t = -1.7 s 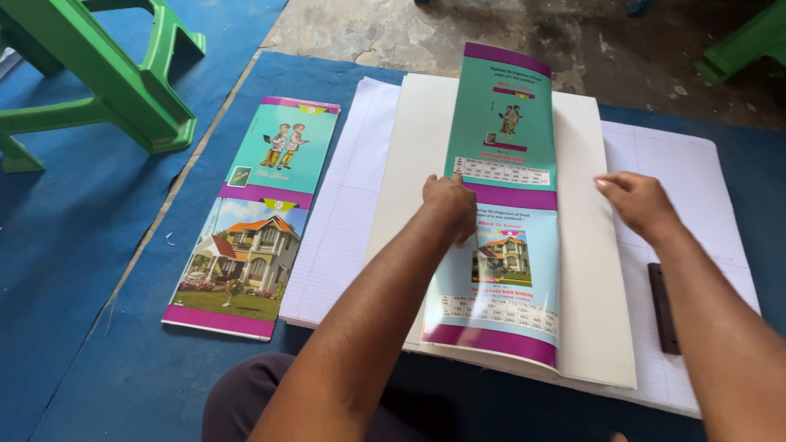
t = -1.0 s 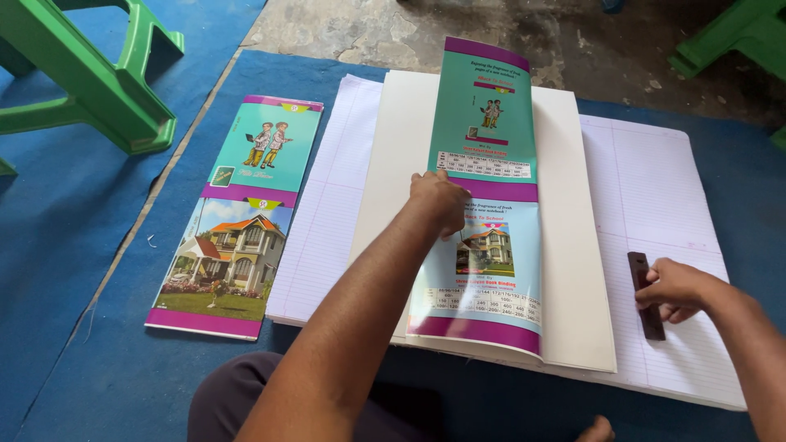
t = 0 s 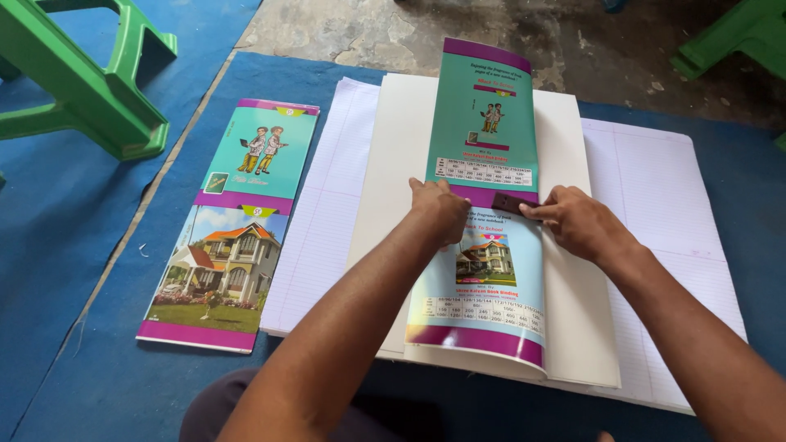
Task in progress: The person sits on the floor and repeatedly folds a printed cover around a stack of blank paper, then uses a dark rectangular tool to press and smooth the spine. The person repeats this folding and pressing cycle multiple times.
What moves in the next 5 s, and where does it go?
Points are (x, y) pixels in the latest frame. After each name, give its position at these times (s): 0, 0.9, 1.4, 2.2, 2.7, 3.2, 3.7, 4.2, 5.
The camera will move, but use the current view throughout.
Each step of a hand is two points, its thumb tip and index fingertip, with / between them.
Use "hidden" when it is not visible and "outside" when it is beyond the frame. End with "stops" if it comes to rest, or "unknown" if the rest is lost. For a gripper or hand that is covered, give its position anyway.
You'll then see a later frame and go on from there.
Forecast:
dark rectangular pressing tool: (516, 206) (518, 134) (521, 109) (524, 120) (514, 161) (511, 208) (513, 193) (513, 185) (509, 226)
printed notebook cover with white inside: (481, 200) (483, 209) (484, 213) (484, 212) (481, 201) (481, 195) (483, 183) (480, 172) (480, 172)
left hand: (441, 246)/(462, 211) (452, 243)/(467, 216) (453, 248)/(467, 222) (449, 252)/(468, 221) (445, 246)/(468, 206) (443, 234)/(471, 196) (445, 225)/(472, 184) (446, 224)/(470, 175) (464, 173)/(446, 169)
right hand: (543, 227)/(521, 217) (536, 150)/(525, 142) (530, 121)/(527, 117) (545, 133)/(534, 111) (537, 174)/(523, 160) (542, 224)/(520, 202) (547, 209)/(525, 186) (545, 201)/(520, 179) (541, 243)/(517, 222)

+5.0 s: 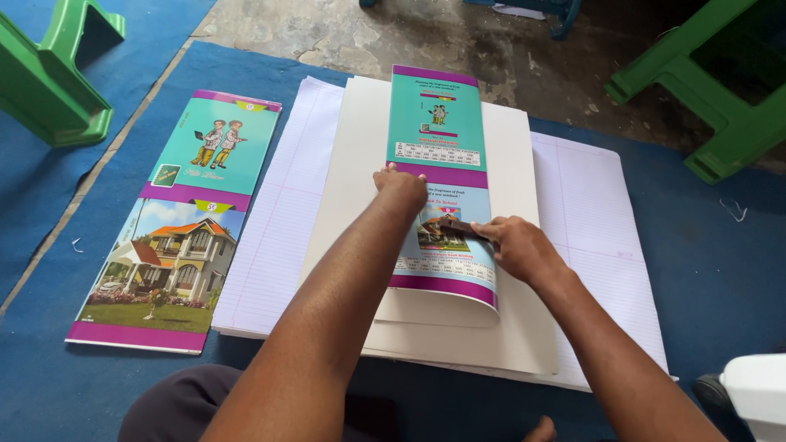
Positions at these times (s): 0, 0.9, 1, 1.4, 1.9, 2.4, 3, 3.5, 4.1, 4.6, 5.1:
dark rectangular pressing tool: (464, 230) (464, 229) (467, 225) (471, 229) (473, 260) (474, 295) (485, 289) (573, 281) (576, 296) stops
printed notebook cover with white inside: (438, 178) (440, 174) (438, 173) (437, 169) (437, 168) (438, 168) (433, 167) (430, 169) (430, 169) (428, 167) (434, 157)
left hand: (424, 179)/(406, 174) (432, 233)/(416, 184) (435, 230)/(415, 183) (434, 222)/(410, 181) (433, 219)/(409, 179) (433, 217)/(408, 178) (417, 211)/(393, 177) (397, 208)/(388, 203) (396, 206)/(385, 213) (392, 232)/(394, 219) (484, 224)/(438, 203)
right hand: (493, 247)/(471, 226) (501, 245)/(478, 227) (501, 240)/(478, 222) (505, 242)/(480, 223) (505, 268)/(482, 251) (509, 299)/(490, 288) (510, 300)/(495, 273) (565, 288)/(570, 285) (567, 255)/(568, 285) (475, 267)/(500, 250) (476, 258)/(473, 242)

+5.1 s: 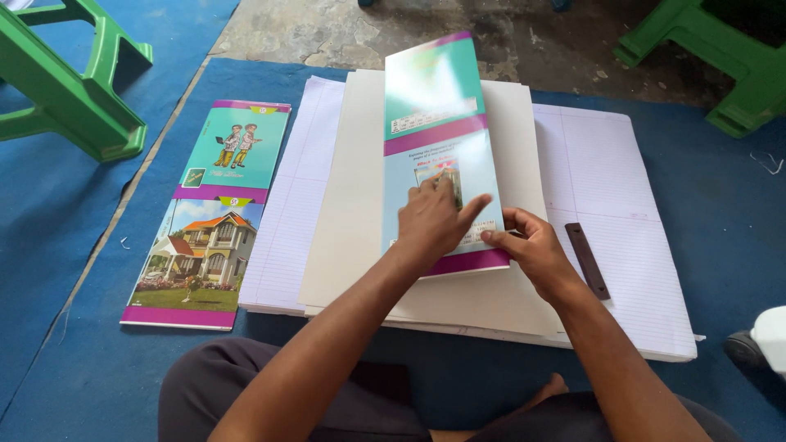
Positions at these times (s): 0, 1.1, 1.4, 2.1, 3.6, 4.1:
printed notebook cover with white inside: (437, 140) (385, 153) (359, 131) (298, 158) (219, 201) (219, 201)
left hand: (491, 199)/(446, 185) (385, 159)/(381, 119) (316, 156)/(318, 121) (228, 205)/(235, 178) (206, 232)/(197, 219) (338, 231)/(322, 217)
right hand: (487, 234)/(484, 221) (477, 243)/(481, 221) (480, 245)/(483, 224) (486, 250)/(487, 226) (506, 241)/(494, 242) (541, 221)/(558, 219)

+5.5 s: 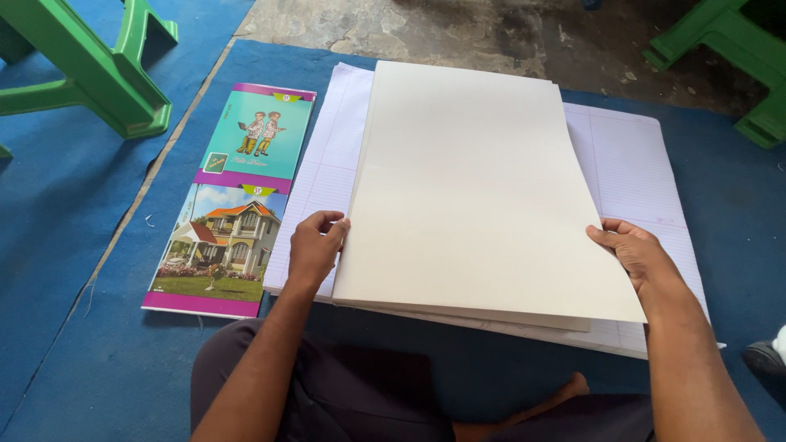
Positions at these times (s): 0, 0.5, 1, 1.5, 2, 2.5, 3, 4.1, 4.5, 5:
printed notebook cover with white inside: (473, 184) (471, 187) (486, 189) (528, 191) (523, 190) (499, 189) (506, 153) (476, 151) (474, 155) (474, 163)
left hand: (347, 222)/(343, 217) (363, 234)/(357, 223) (377, 227)/(365, 205) (407, 220)/(396, 214) (420, 222)/(403, 218) (418, 218)/(436, 197) (439, 173)/(435, 205) (439, 168)/(437, 193) (436, 174)/(415, 187) (429, 189)/(411, 185)
right hand: (592, 229)/(591, 227) (569, 241)/(583, 229) (602, 223)/(600, 202) (666, 187)/(638, 169) (625, 174)/(616, 146) (552, 182)/(564, 141) (472, 194)/(484, 157) (475, 159)/(494, 125) (471, 169)/(492, 134) (465, 176)/(487, 140)

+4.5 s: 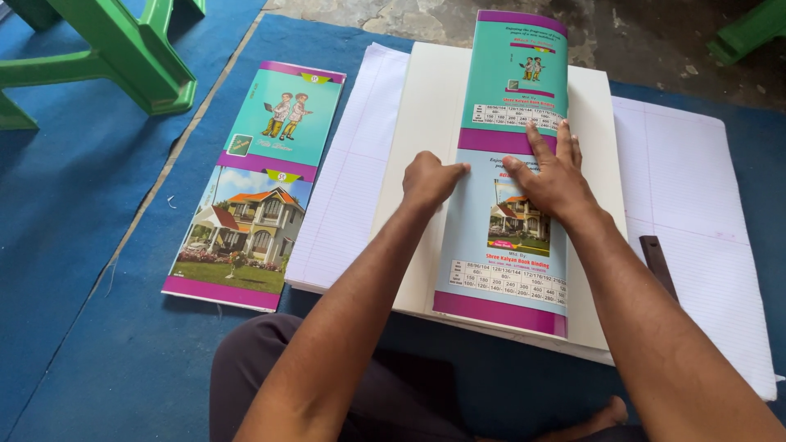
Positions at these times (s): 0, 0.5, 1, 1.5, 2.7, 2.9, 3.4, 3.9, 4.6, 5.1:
printed notebook cover with white inside: (508, 149) (507, 157) (506, 160) (504, 163) (501, 170) stops
left hand: (466, 167)/(442, 179) (457, 182)/(438, 177) (451, 185)/(437, 174) (442, 182)/(437, 175) (465, 226)/(469, 195) (466, 228)/(469, 194) (464, 231)/(466, 199) (463, 232)/(488, 183) (462, 225)/(483, 185) (462, 223)/(482, 186)
right hand: (504, 163)/(529, 127) (496, 171)/(522, 133) (494, 175)/(519, 137) (490, 177)/(514, 141) (497, 173)/(528, 135) (495, 177)/(524, 144) (493, 180)/(547, 144) (495, 179)/(540, 146) (646, 253)/(666, 238) (654, 284)/(668, 259)

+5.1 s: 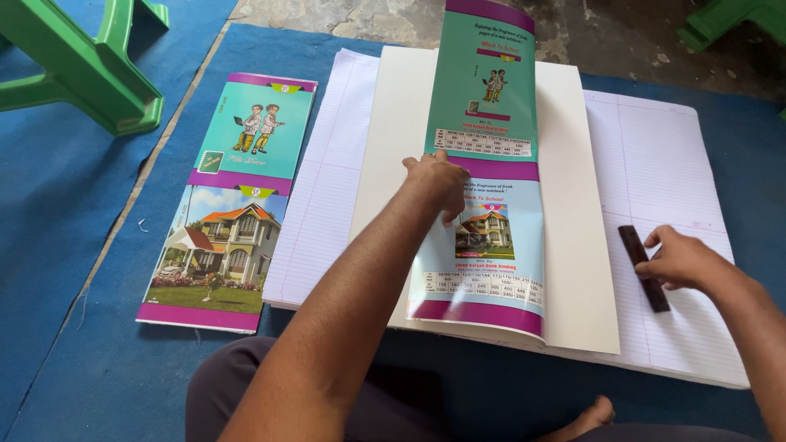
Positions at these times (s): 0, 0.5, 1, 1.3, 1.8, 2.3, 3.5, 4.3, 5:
dark rectangular pressing tool: (643, 268) (547, 174) (514, 170) (517, 134) (512, 105) (510, 74) (512, 90) (504, 123) (508, 162)
printed notebook cover with white inside: (483, 172) (484, 174) (484, 175) (487, 180) (488, 185) (489, 190) (487, 185) (483, 151) (481, 147)
left hand: (445, 225)/(464, 186) (450, 228)/(467, 185) (449, 233)/(468, 183) (451, 237)/(471, 185) (448, 242)/(469, 189) (451, 239)/(470, 195) (449, 242)/(470, 189) (453, 212)/(468, 153) (453, 205)/(469, 149)
right hand: (640, 271)/(653, 246) (565, 201)/(545, 169) (544, 192)/(517, 188) (545, 155)/(523, 155) (540, 128)/(525, 129) (525, 99)/(528, 98) (546, 122)/(525, 101) (542, 146)/(513, 131) (541, 186)/(513, 166)

